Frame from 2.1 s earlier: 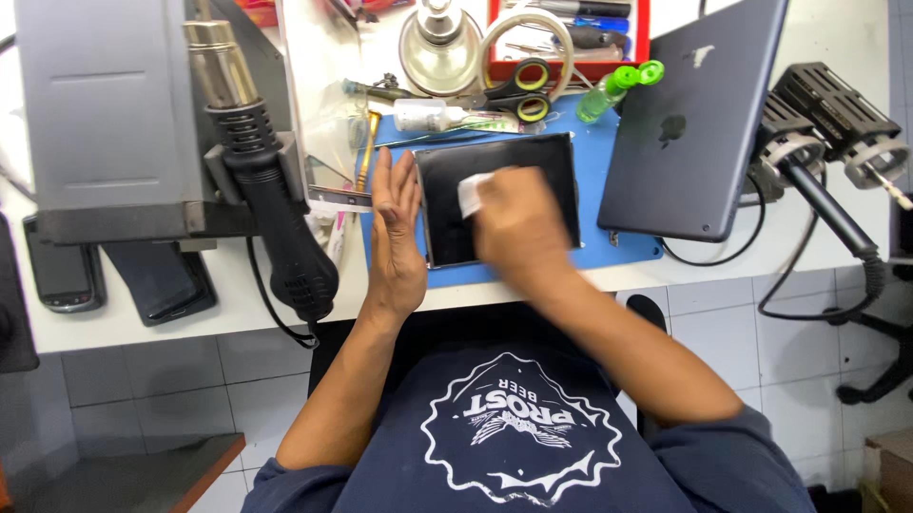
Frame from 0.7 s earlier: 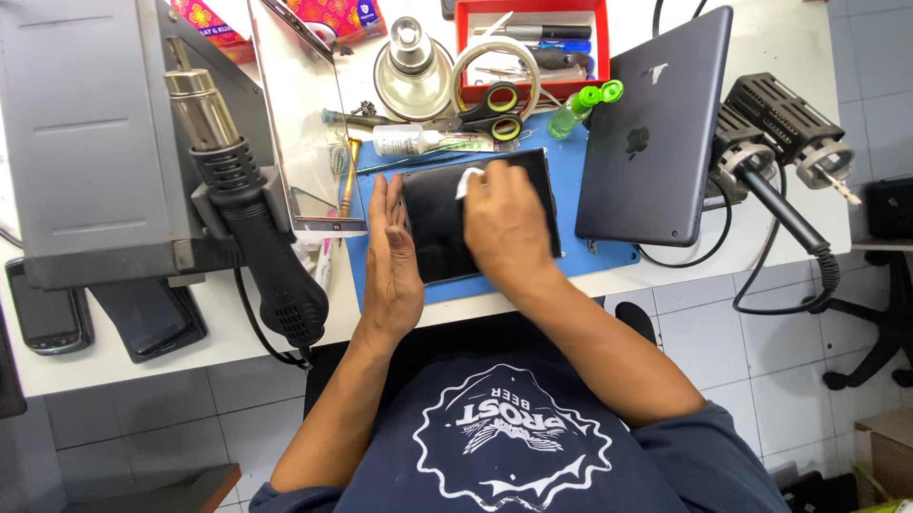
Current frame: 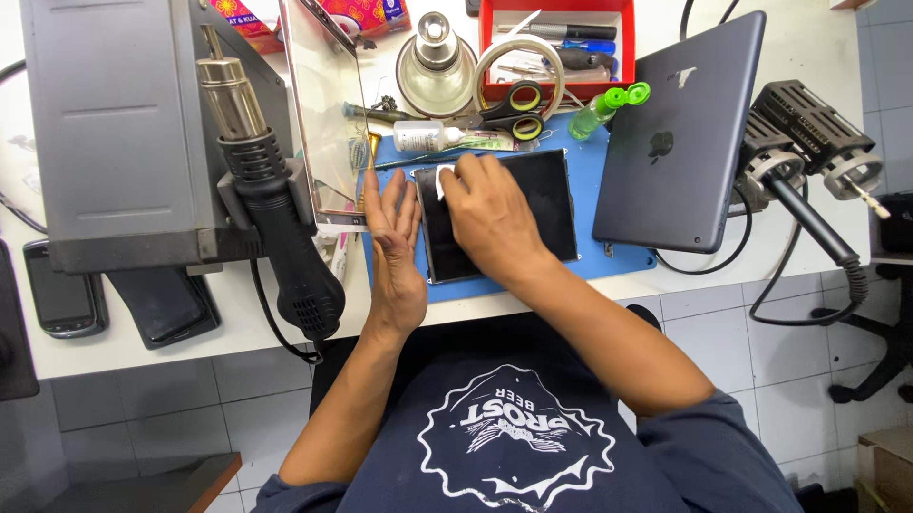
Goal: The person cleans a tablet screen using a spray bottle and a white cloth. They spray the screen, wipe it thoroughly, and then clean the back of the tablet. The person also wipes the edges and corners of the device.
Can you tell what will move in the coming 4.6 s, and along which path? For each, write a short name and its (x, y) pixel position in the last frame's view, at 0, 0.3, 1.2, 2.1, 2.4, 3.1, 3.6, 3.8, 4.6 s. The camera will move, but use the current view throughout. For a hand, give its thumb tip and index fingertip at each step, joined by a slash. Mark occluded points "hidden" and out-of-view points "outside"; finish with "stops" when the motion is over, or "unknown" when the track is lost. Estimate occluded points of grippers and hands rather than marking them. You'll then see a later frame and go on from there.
small white cloth: (444, 180) (430, 186) (561, 159) (559, 237) (559, 243) (536, 255) (551, 211) (556, 239) (483, 238)
left hand: (379, 234)/(371, 173) (381, 237)/(367, 175) (419, 236)/(387, 173) (433, 234)/(394, 174) (432, 234)/(393, 174) (404, 230)/(382, 171) (413, 232)/(390, 171) (415, 232)/(390, 172) (472, 237)/(457, 201)
right hand: (448, 190)/(440, 182) (437, 195)/(429, 193) (564, 174)/(564, 174) (571, 260)/(562, 246) (573, 268)/(559, 255) (537, 275)/(530, 267) (561, 236)/(552, 230) (564, 240)/(556, 237) (481, 241)/(480, 225)

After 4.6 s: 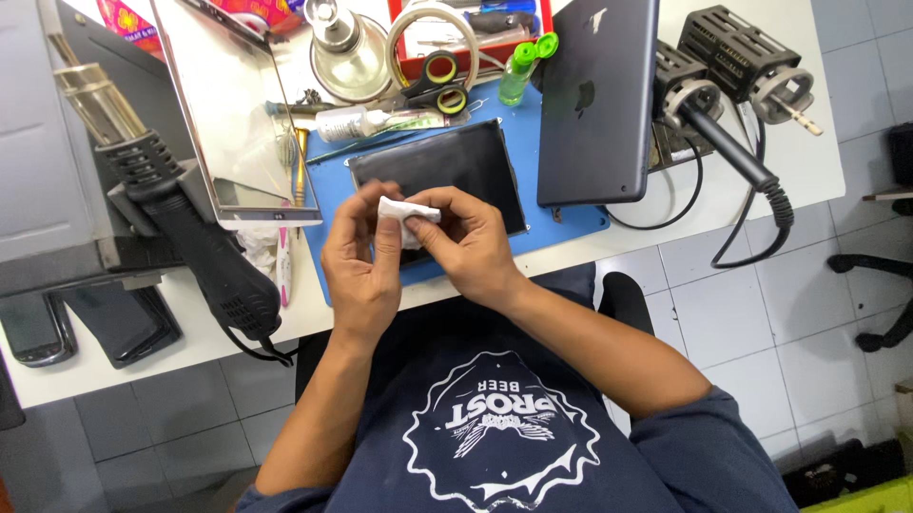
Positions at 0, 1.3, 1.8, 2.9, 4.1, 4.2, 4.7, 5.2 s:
small white cloth: (405, 218) (467, 167) (461, 155) (422, 158) (495, 137) (495, 158) (502, 153) (483, 170)
left hand: (391, 218)/(374, 184) (466, 182)/(463, 190) (471, 182)/(464, 189) (438, 177)/(431, 177) (501, 148)/(496, 148) (499, 167)/(496, 167) (503, 169)/(496, 170) (481, 190)/(478, 196)
right hand: (404, 221)/(400, 205) (559, 192)/(555, 192) (558, 188)/(552, 189) (548, 183)/(541, 179) (563, 171)/(554, 159) (562, 166)/(555, 152) (571, 183)/(562, 172) (548, 181)/(537, 177)

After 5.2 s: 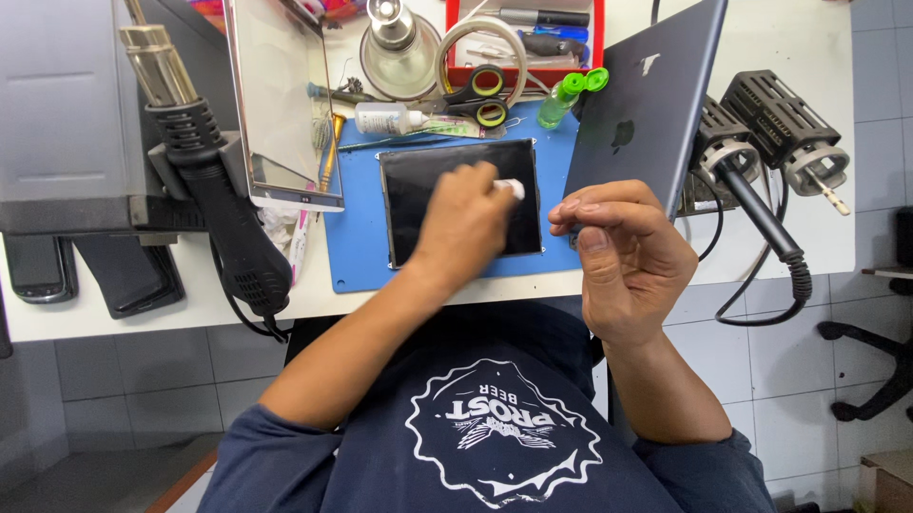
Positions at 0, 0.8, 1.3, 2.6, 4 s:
small white cloth: (509, 188) (527, 201) (471, 206) (466, 236) (420, 225)
left hand: (504, 207)/(500, 212) (519, 215)/(522, 220) (472, 225)/(475, 226) (325, 203)/(347, 148) (317, 196)/(351, 146)
right hand: (583, 218)/(573, 212) (581, 217)/(572, 215) (566, 219)/(558, 210) (470, 253)/(456, 252) (419, 245)/(415, 245)

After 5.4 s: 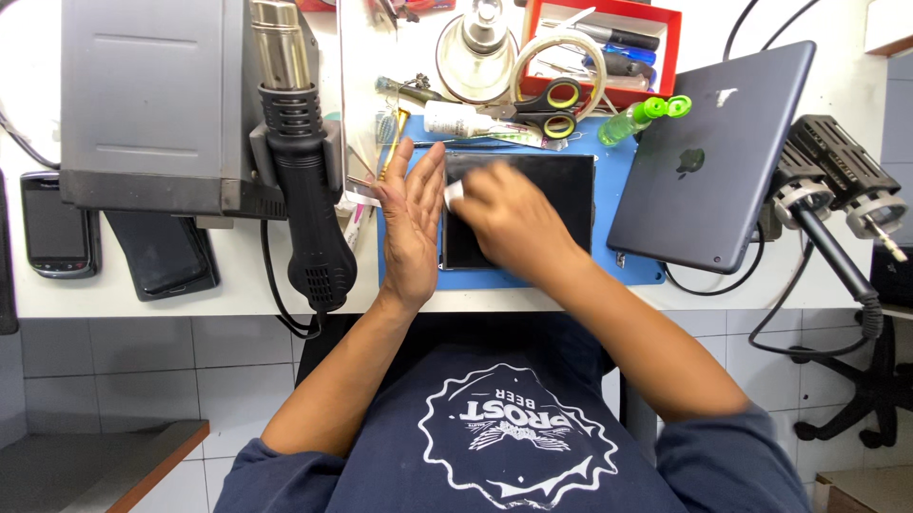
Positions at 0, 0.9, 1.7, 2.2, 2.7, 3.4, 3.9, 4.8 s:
small white cloth: (455, 194) (451, 174) (502, 163) (531, 162) (474, 202) (455, 206) (496, 167) (476, 202)
right hand: (465, 212)/(454, 214) (457, 192)/(455, 195) (501, 179)/(501, 175) (527, 181)/(527, 181) (494, 215)/(489, 223) (481, 216)/(473, 220) (495, 183)/(492, 185) (478, 226)/(470, 228)

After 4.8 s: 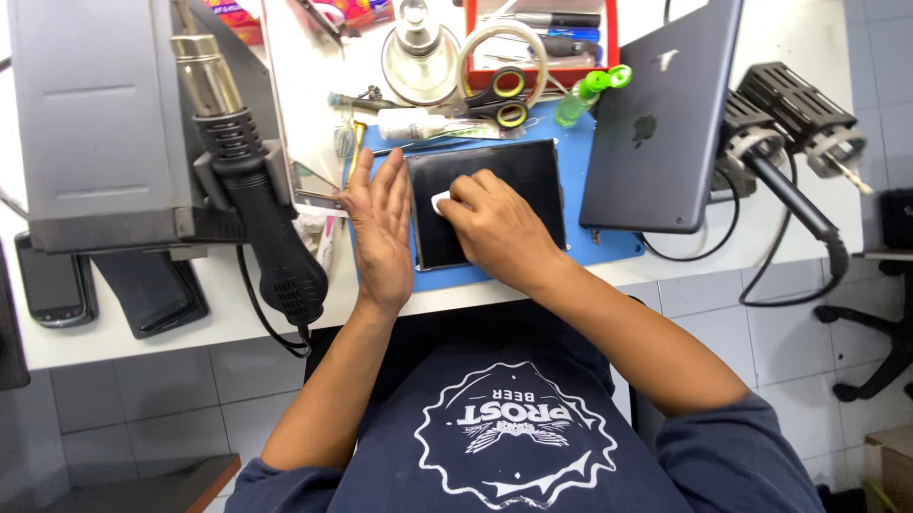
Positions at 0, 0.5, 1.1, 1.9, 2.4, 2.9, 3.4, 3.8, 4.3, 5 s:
small white cloth: (441, 202) (511, 217) (455, 186) (484, 195) (453, 182) (462, 156) (512, 141) (457, 98) (441, 95) (441, 95)
left hand: (345, 197)/(369, 151) (347, 195)/(366, 148) (347, 193)/(368, 149) (344, 192)/(368, 149) (348, 194)/(371, 151) (348, 196)/(371, 150) (369, 212)/(382, 166) (387, 217)/(392, 176) (413, 231)/(400, 189) (398, 214)/(373, 174)
right hand: (446, 225)/(439, 228) (520, 215)/(521, 217) (479, 200)/(476, 206) (481, 210)/(482, 220) (470, 202)/(469, 205) (478, 177)/(478, 180) (514, 163)/(512, 165) (462, 117)/(450, 124) (525, 155)/(530, 125) (535, 158)/(571, 101)

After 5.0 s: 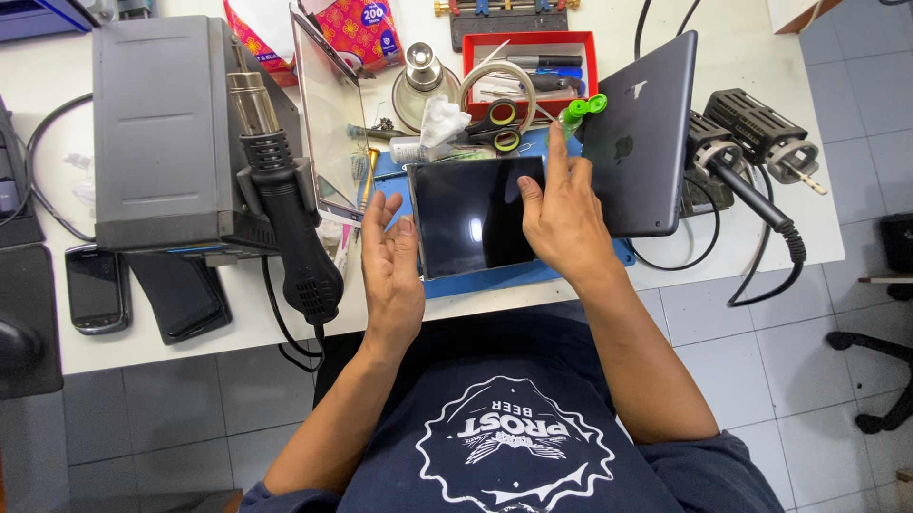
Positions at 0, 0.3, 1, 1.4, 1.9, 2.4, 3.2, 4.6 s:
black tablet screen panel: (479, 217) (474, 208) (458, 192) (467, 191) (580, 72) (603, 75) (711, 64) (618, 52)
dark gray iPad body: (635, 143) (635, 143) (635, 143) (635, 143) hidden hidden (586, 196) (480, 226)
left hand: (405, 226)/(383, 192) (389, 223)/(404, 190) (368, 195)/(396, 212) (381, 182)/(405, 225) (550, 233)/(557, 200) (634, 244)/(637, 223) (583, 233)/(596, 190) (397, 206)/(404, 187)
right hand: (527, 177)/(557, 128) (511, 167)/(560, 122) (502, 254)/(487, 147) (502, 237)/(471, 162) (525, 190)/(719, 46) (561, 172)/(752, 30) (599, 131)/outside (526, 128)/outside

